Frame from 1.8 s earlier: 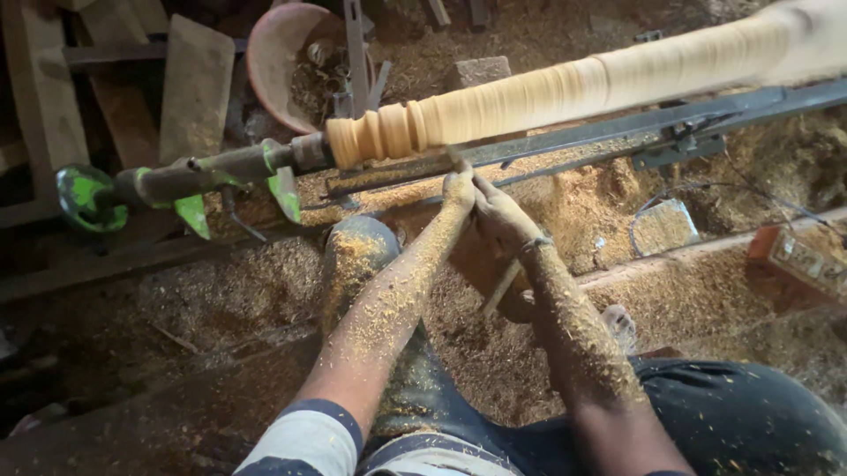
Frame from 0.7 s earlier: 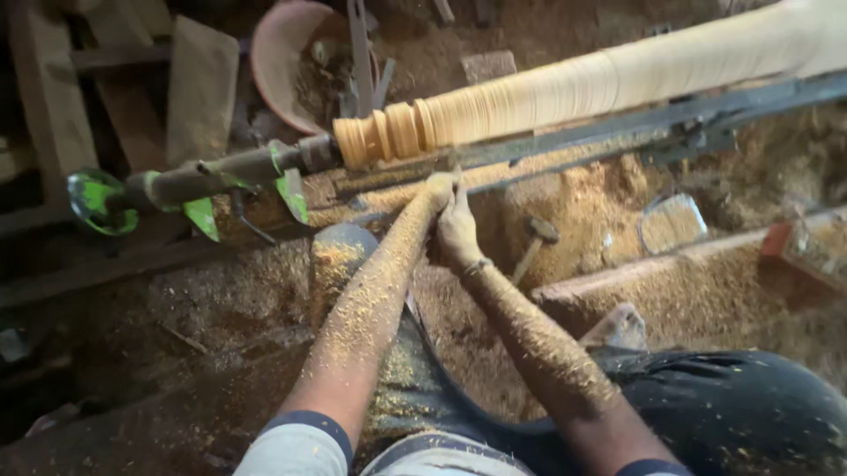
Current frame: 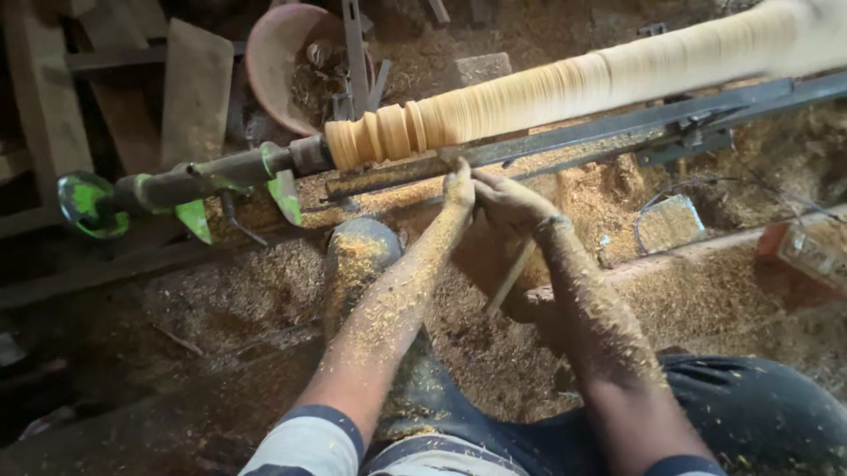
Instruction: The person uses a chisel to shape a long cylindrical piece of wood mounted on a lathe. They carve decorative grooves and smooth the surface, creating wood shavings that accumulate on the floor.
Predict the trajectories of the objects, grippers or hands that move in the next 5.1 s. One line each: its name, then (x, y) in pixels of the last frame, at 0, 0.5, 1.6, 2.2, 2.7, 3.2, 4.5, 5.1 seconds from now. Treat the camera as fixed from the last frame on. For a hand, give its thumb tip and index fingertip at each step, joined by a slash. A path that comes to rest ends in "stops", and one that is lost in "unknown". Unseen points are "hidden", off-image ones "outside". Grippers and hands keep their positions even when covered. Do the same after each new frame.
narrow steel turning chisel: (453, 161) (458, 167) (470, 169) (477, 155) (487, 160) (486, 159) (505, 164) (498, 154)
left hand: (461, 159)/(472, 174) (472, 169)/(466, 184) (488, 164)/(487, 174) (487, 162)/(489, 179) (492, 157)/(494, 174) (488, 165)/(485, 186) (512, 163)/(506, 181) (499, 156)/(506, 166)
right hand: (467, 183)/(451, 173) (467, 183)/(457, 173) (481, 184)/(475, 168) (490, 177)/(475, 165) (505, 178)/(493, 161) (486, 186)/(493, 172) (519, 183)/(513, 169) (501, 183)/(505, 171)

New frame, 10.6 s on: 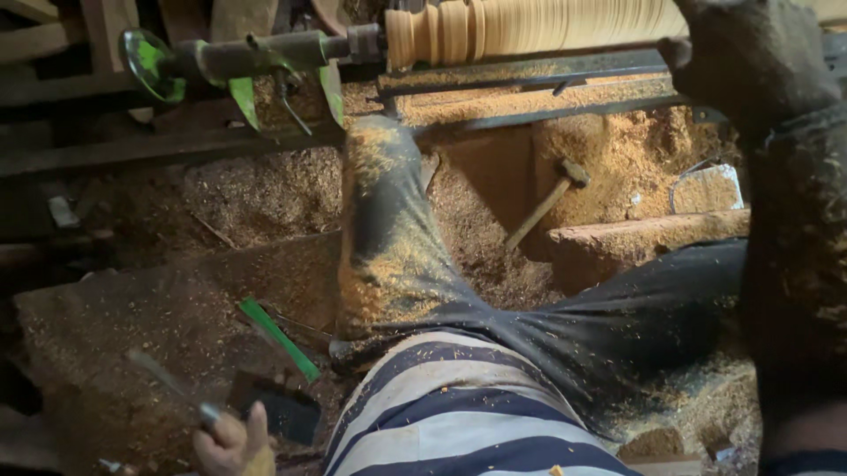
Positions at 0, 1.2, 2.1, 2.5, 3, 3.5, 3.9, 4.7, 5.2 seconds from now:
wide flat chisel: (192, 401) (496, 107) (491, 111) (489, 108) (493, 103) (494, 102) (492, 103) (486, 107) (481, 106)
left hand: (249, 380)/(241, 383) (531, 124)/(513, 120) (495, 110)/(498, 125) (500, 119)/(503, 129) (502, 103)/(505, 123) (500, 103)/(506, 127) (500, 101)/(503, 126) (491, 109)/(492, 128) (488, 106)/(487, 127)

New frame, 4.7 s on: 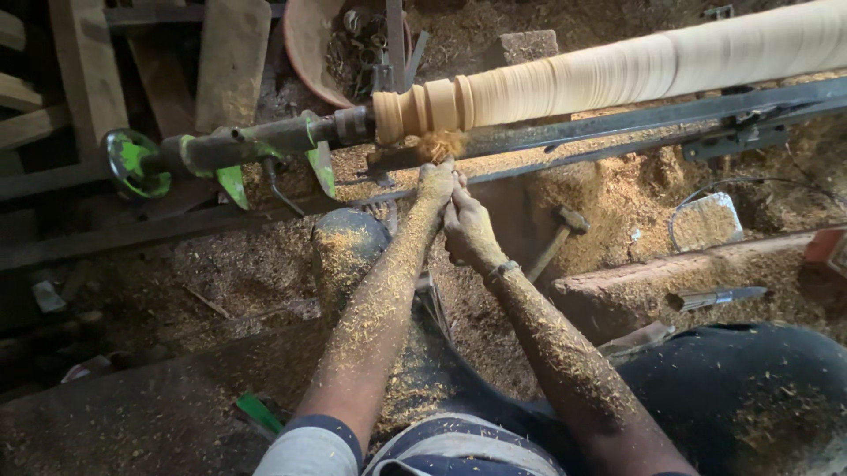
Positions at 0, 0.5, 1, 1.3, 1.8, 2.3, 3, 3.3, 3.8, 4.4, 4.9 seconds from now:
wide flat chisel: (442, 157) (437, 157) (433, 157) (440, 158) (447, 156) (447, 157) (453, 155) (455, 152) (457, 152) (459, 157) (475, 154)
left hand: (451, 154)/(454, 172) (446, 153)/(448, 173) (442, 155)/(445, 172) (450, 157)/(454, 169) (453, 151)/(462, 178) (454, 162)/(461, 179) (462, 162)/(469, 181) (466, 159)/(473, 181) (466, 158)/(472, 177) (470, 157)/(477, 179) (480, 156)/(488, 175)
right hand: (448, 195)/(448, 169) (444, 203)/(441, 186) (441, 203)/(442, 180) (446, 212)/(452, 179) (452, 204)/(449, 176) (452, 200)/(451, 173) (459, 199)/(460, 176) (463, 194)/(461, 172) (465, 191)/(456, 180) (470, 196)/(467, 174) (482, 190)/(482, 166)

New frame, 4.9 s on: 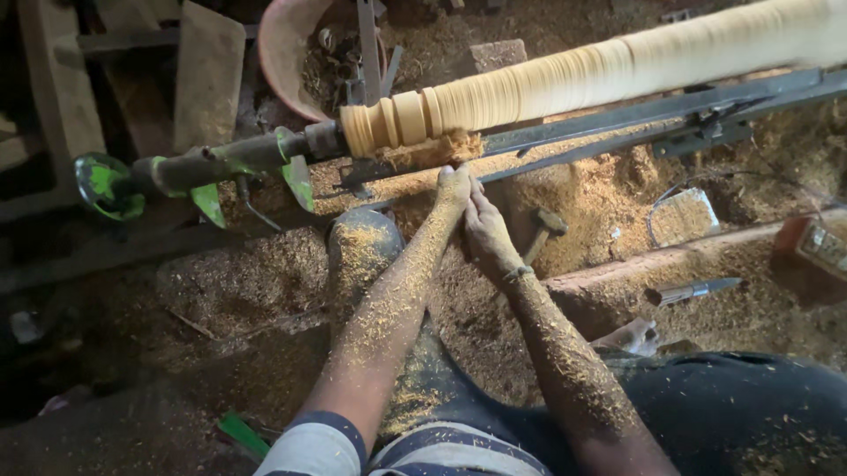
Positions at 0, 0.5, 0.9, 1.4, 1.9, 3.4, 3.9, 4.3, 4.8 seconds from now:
left hand: (464, 160)/(472, 179) (466, 156)/(472, 181) (467, 156)/(475, 181) (473, 154)/(479, 180) (474, 152)/(479, 180) (471, 179)/(467, 177) (470, 171)/(467, 168) (468, 167)/(464, 174) (474, 163)/(470, 168)
right hand: (464, 194)/(463, 171) (471, 192)/(468, 170) (475, 192)/(473, 171) (479, 188)/(477, 166) (482, 187)/(480, 164) (471, 190)/(472, 160) (470, 193)/(473, 165) (473, 188)/(475, 162) (476, 182)/(477, 159)

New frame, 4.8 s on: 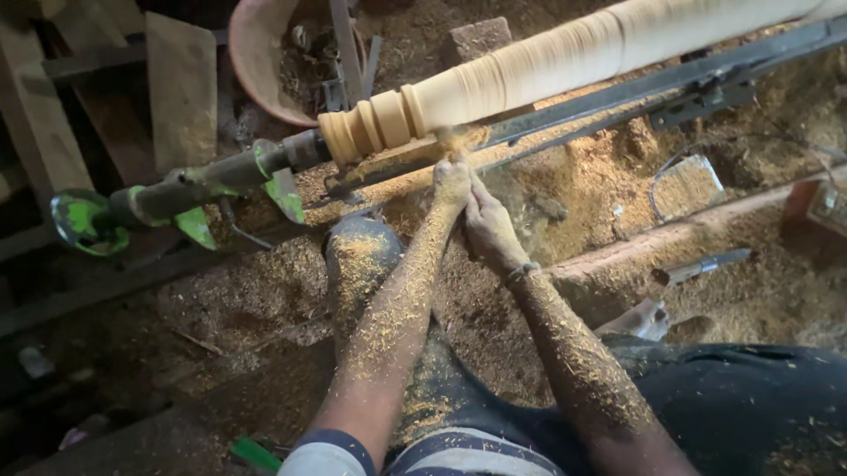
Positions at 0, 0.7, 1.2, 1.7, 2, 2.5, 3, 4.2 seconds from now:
wide flat chisel: (451, 151) (466, 163) (472, 162) (471, 148) (476, 150) (481, 148) (484, 149) (497, 145)
left hand: (467, 157)/(464, 162) (477, 161)/(476, 183) (483, 156)/(483, 175) (476, 151)/(481, 174) (479, 151)/(479, 172) (485, 148)/(482, 165) (489, 152)/(483, 167) (499, 150)/(490, 165)
right hand: (464, 188)/(464, 162) (481, 198)/(478, 172) (489, 192)/(485, 169) (494, 185)/(490, 166) (499, 184)/(497, 163) (501, 186)/(498, 165) (506, 184)/(504, 162) (517, 188)/(513, 166)

